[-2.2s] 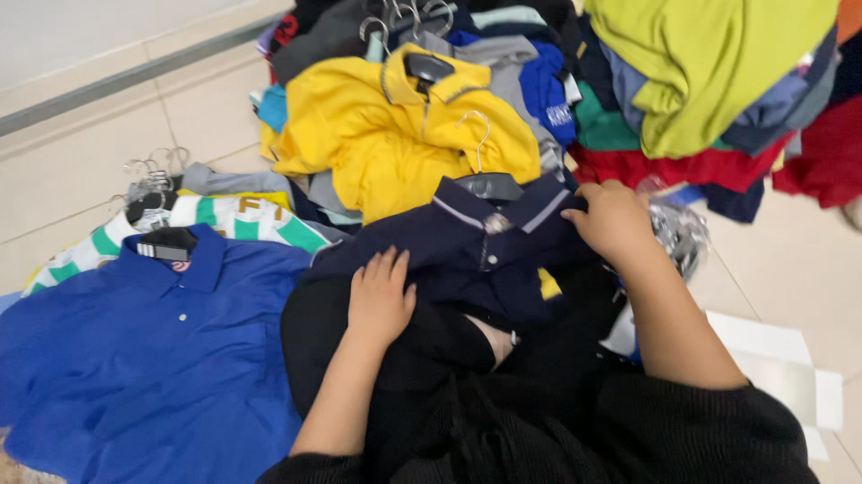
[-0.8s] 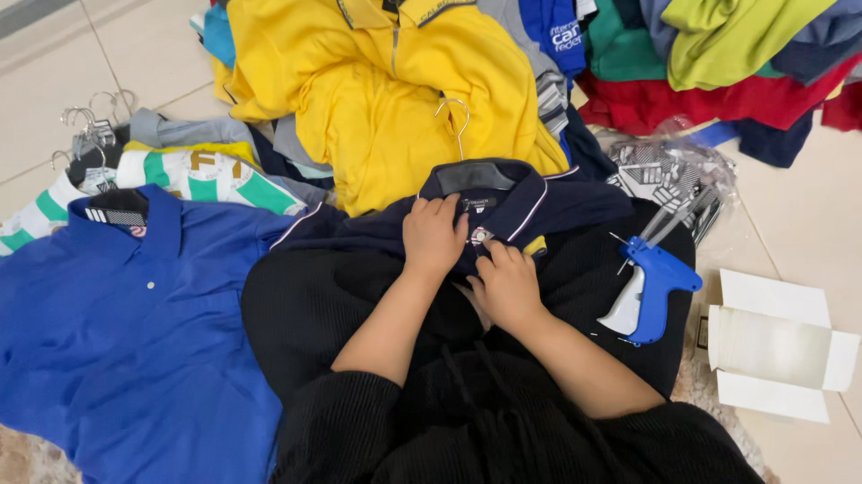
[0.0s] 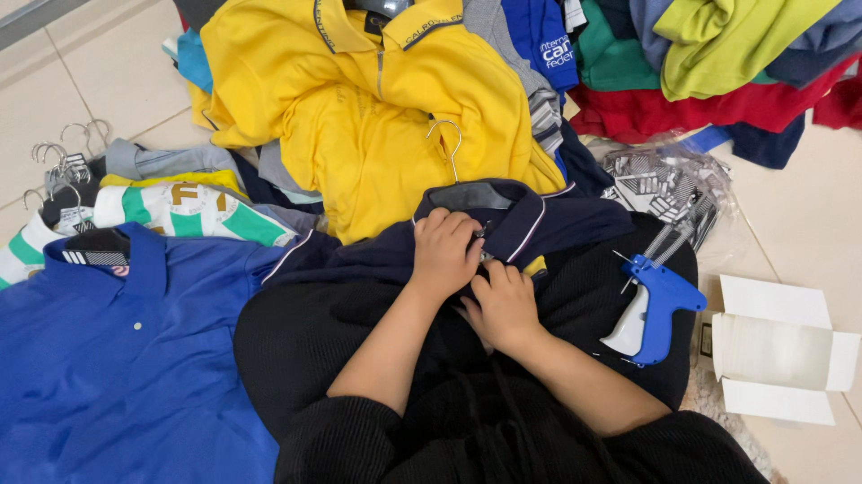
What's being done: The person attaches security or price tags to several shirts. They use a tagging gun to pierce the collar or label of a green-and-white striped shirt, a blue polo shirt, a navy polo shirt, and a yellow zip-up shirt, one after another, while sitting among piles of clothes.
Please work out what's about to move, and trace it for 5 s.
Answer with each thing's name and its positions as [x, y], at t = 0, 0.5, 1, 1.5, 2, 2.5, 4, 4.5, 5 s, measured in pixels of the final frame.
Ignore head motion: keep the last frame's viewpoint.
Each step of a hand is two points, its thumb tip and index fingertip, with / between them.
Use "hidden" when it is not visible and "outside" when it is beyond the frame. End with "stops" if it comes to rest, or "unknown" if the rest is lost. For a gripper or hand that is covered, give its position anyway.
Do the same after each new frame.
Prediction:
left hand: [482, 238]/[479, 229] [480, 236]/[478, 226] [477, 228]/[479, 224] [474, 226]/[472, 218] [471, 223]/[465, 234] [471, 224]/[464, 239] [469, 224]/[464, 237] [480, 232]/[479, 227] [494, 231]/[487, 226]
right hand: [466, 302]/[478, 288] [467, 302]/[479, 289] [467, 301]/[479, 287] [468, 302]/[480, 287] [485, 242]/[482, 225] [476, 225]/[477, 222] [475, 229]/[474, 227] [493, 280]/[493, 296] [681, 359]/[674, 343]

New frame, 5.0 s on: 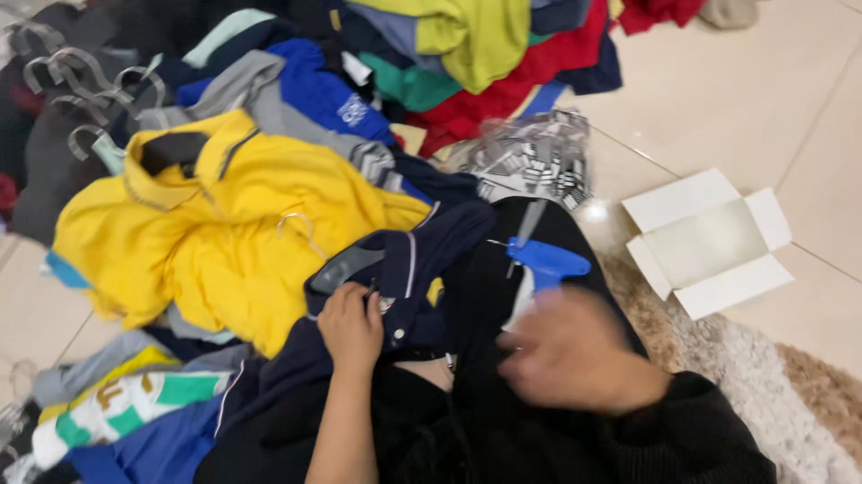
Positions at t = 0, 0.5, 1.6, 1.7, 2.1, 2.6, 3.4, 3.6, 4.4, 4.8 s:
navy polo shirt on hanger: [388, 312] [387, 308] [384, 314] [385, 314] [370, 323] [370, 323] [370, 323] [370, 323] [358, 322] [368, 311]
blue and white tagging gun: [541, 269] [541, 269] [541, 269] [541, 269] [541, 269] [523, 280] [436, 312] [435, 311] [405, 310] [396, 300]
black and white striped tag: hidden hidden [607, 182] [501, 250] [381, 342] [375, 326] [384, 326] [387, 336] [358, 333] [351, 318]
left hand: [374, 295]/[367, 293] [376, 298]/[377, 297] [371, 321]/[368, 309] [365, 321]/[374, 316] [379, 337]/[387, 341] [381, 335]/[374, 316] [387, 335]/[380, 315] [390, 342]/[383, 322] [346, 319]/[349, 313] [343, 296]/[337, 288]
right hand: [530, 352]/[520, 339] [570, 201]/[573, 191] [611, 204]/[616, 210] [534, 275]/[537, 289] [416, 376]/[420, 370] [508, 312]/[541, 296] [428, 334]/[440, 311] [430, 338]/[436, 310] [393, 294]/[397, 334] [386, 291]/[382, 322]

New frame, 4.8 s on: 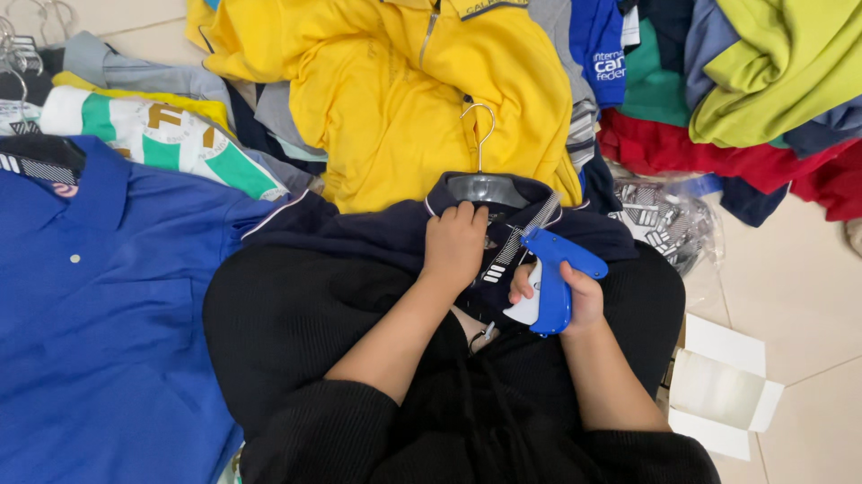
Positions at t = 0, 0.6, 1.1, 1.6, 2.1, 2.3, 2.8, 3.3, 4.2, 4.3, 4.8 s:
left hand: [482, 226]/[482, 215] [484, 220]/[485, 209] [490, 223]/[480, 216] [494, 221]/[484, 215] [494, 224]/[488, 221] [494, 226]/[490, 223] [492, 226]/[481, 225] [493, 225]/[480, 226] [499, 234]/[494, 240] [500, 235]/[496, 242] [492, 228]/[499, 226]
right hand: [565, 263]/[527, 282] [562, 263]/[521, 275] [566, 268]/[522, 246] [559, 263]/[514, 249] [556, 262]/[513, 252] [558, 255]/[514, 269] [554, 259]/[513, 264] [557, 256]/[519, 274] [554, 248]/[522, 282] [552, 248]/[522, 282] [557, 246]/[519, 273]

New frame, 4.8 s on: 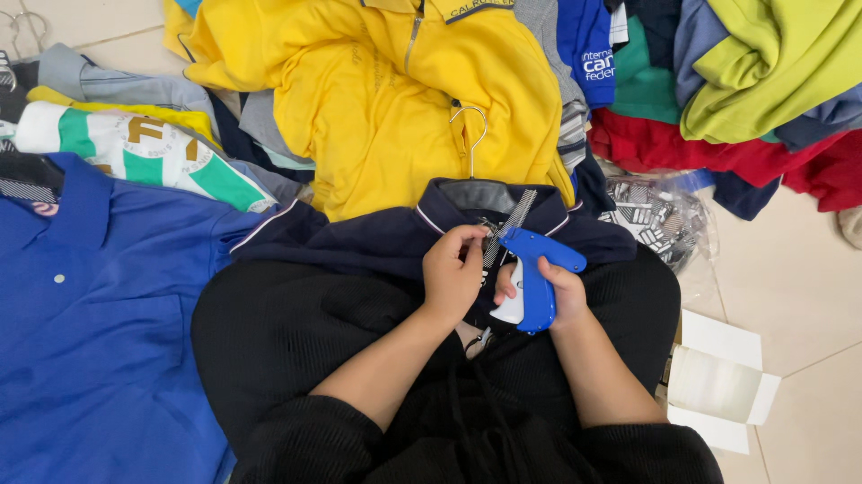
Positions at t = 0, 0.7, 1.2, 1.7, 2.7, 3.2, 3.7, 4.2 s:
blue and white tagging gun: [535, 274] [537, 278] [541, 283] [538, 283] [539, 283] [536, 280] [572, 332] [656, 358]
black and white striped tag: [489, 258] [483, 273] [484, 291] [485, 292] [493, 290] [480, 276] stops
left hand: [478, 238]/[485, 236] [487, 246]/[490, 230] [489, 258]/[492, 240] [485, 258]/[493, 236] [488, 258]/[488, 232] [489, 247]/[487, 228] [476, 239]/[472, 230] [487, 270]/[480, 262]
right hand: [544, 255]/[507, 283] [551, 256]/[510, 287] [553, 265]/[511, 291] [526, 284]/[506, 290] [526, 277]/[517, 292] [524, 269]/[507, 283] [558, 331]/[541, 330] [649, 351]/[721, 349]

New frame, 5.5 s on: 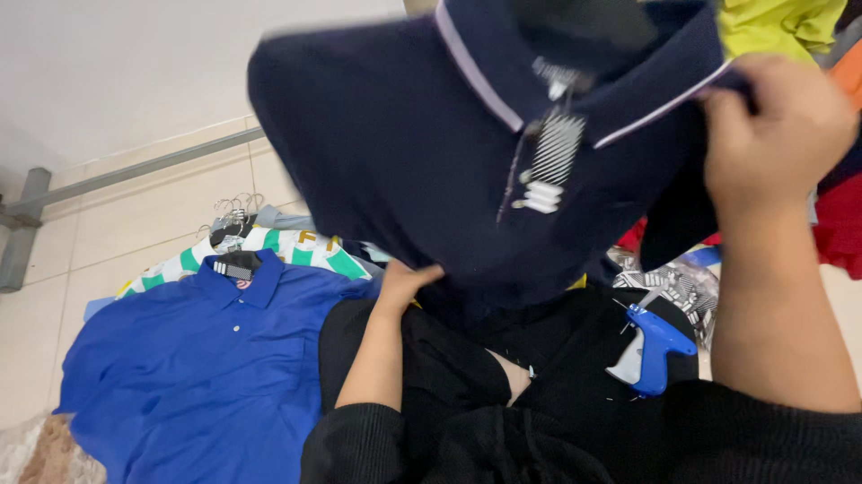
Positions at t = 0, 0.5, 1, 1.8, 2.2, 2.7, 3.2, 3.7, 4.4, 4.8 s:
navy polo shirt on hanger: [498, 175] [473, 230] [423, 273] [211, 364] stops
yellow zip-up shirt on hanger: [453, 196] [453, 196] [453, 196] [453, 196] [447, 215] [449, 219] [479, 254] [484, 265] [485, 272] [484, 274]
black and white striped tag: [551, 163] [572, 111] [438, 176] [234, 300] stops
left hand: [442, 272]/[417, 238] [376, 348]/[383, 335] outside/[231, 469] [321, 334]/[321, 326] [441, 269]/[436, 263] [430, 255]/[425, 246] [482, 304]/[493, 283] [455, 297]/[459, 294] [529, 272]/[529, 267] [510, 265]/[509, 259]
right hand: [705, 89]/[724, 70] [666, 85]/[697, 98] unknown

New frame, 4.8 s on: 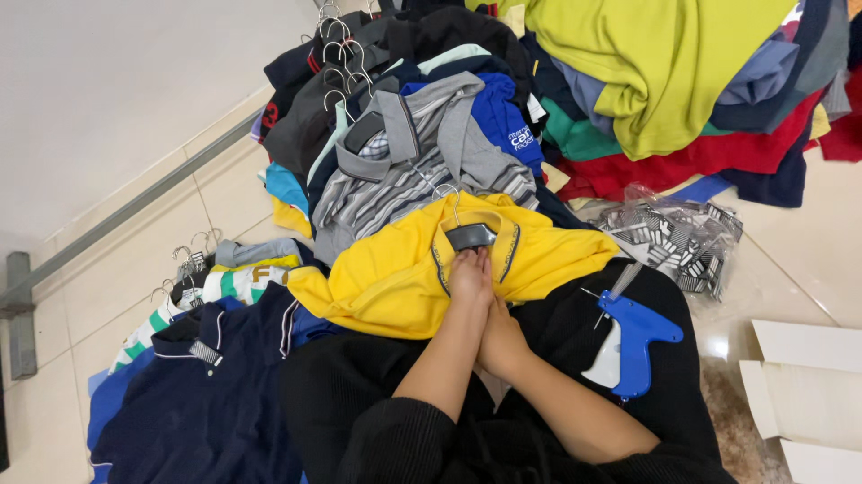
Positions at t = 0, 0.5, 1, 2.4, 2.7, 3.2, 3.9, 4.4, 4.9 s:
yellow zip-up shirt on hanger: [444, 269] [438, 262] [424, 271] [417, 265] [418, 263] [419, 263] [426, 259] [456, 254] [486, 254]
left hand: [471, 253]/[470, 245] [460, 281]/[455, 277] [465, 295]/[464, 290] [462, 289]/[460, 298] [458, 286]/[457, 295] [453, 288]/[454, 289] [470, 285]/[474, 284] [460, 282]/[470, 268] [478, 290]/[485, 278]
right hand: [461, 331]/[481, 289] [485, 302]/[474, 287] [471, 295]/[465, 279] [461, 288]/[460, 283] [465, 286]/[462, 283] [471, 280]/[464, 284] [473, 283]/[477, 266] [587, 342]/[583, 332] [693, 266]/[687, 267]

